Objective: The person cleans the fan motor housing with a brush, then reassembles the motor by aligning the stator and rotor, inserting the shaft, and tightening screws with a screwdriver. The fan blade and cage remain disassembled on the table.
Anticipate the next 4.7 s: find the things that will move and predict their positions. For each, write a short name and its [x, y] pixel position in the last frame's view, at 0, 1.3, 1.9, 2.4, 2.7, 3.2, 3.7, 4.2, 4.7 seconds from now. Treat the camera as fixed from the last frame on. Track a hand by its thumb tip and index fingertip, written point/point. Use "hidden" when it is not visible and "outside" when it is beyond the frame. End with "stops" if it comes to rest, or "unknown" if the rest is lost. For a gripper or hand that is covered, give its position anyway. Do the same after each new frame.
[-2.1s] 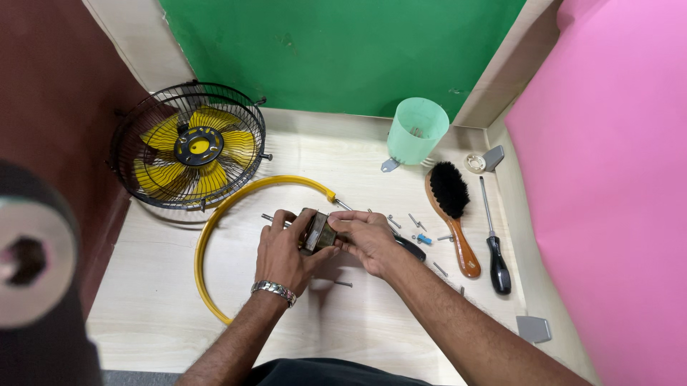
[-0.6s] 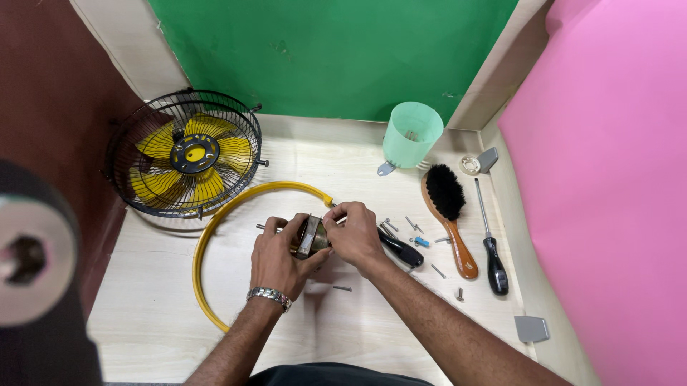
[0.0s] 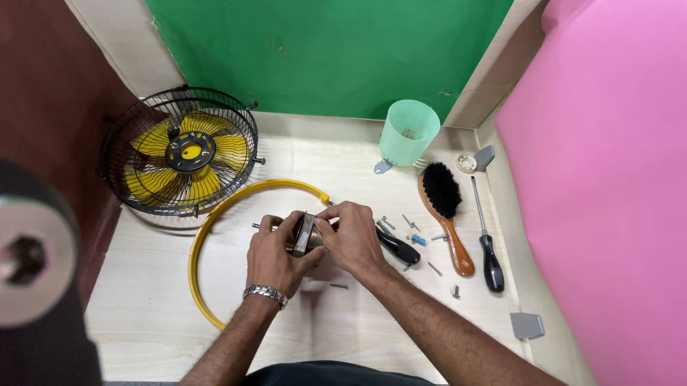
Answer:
long metal screw: [315, 217] [338, 210] [321, 224] [322, 223] [322, 222] [321, 222] [321, 220] [323, 216] [321, 214]
right hand: [318, 223]/[322, 220] [344, 208]/[340, 207] [325, 226]/[325, 225] [328, 228]/[330, 229] [326, 223]/[328, 228] [326, 227]/[326, 227] [327, 224]/[326, 227] [327, 218]/[328, 222] [326, 216]/[325, 218]

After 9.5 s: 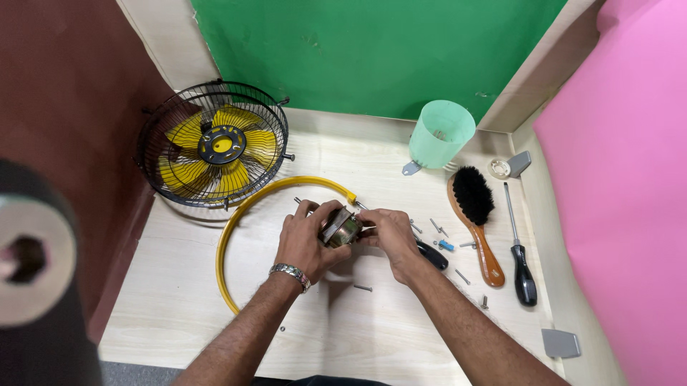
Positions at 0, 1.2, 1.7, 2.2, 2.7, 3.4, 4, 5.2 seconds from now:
metal fan motor: [339, 227] [338, 227] [339, 226] [339, 229] [333, 232] [326, 222] [332, 215] [331, 199]
screwdriver with thick black handle: [420, 246] [420, 246] [420, 246] [420, 246] [404, 239] [419, 227] [378, 253] [366, 226]
left hand: [344, 256]/[336, 208] [342, 257]/[337, 208] [343, 256]/[336, 208] [337, 259]/[330, 208] [323, 231]/[309, 203] [312, 248]/[304, 224] [337, 237]/[311, 208] [335, 209]/[313, 185]
right hand: [361, 217]/[354, 225] [357, 222]/[356, 226] [355, 221]/[353, 228] [371, 231]/[364, 235] [404, 256]/[415, 238] [426, 240]/[423, 239] [381, 274]/[382, 265] [370, 234]/[371, 254]

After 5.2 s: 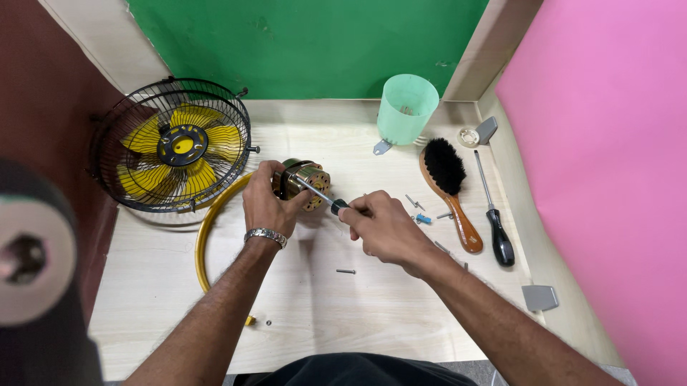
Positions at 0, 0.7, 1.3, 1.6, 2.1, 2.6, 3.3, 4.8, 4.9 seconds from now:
screwdriver with thick black handle: [337, 206] [333, 215] [330, 222] [330, 223] [335, 225] [339, 210] [332, 218] stops
right hand: [342, 213]/[346, 233] [333, 225]/[340, 234] [334, 211]/[319, 232] [323, 226]/[328, 244] [335, 208]/[335, 232] [337, 212]/[349, 223] [326, 219]/[336, 228] [328, 215]/[346, 225] [327, 222]/[343, 234]

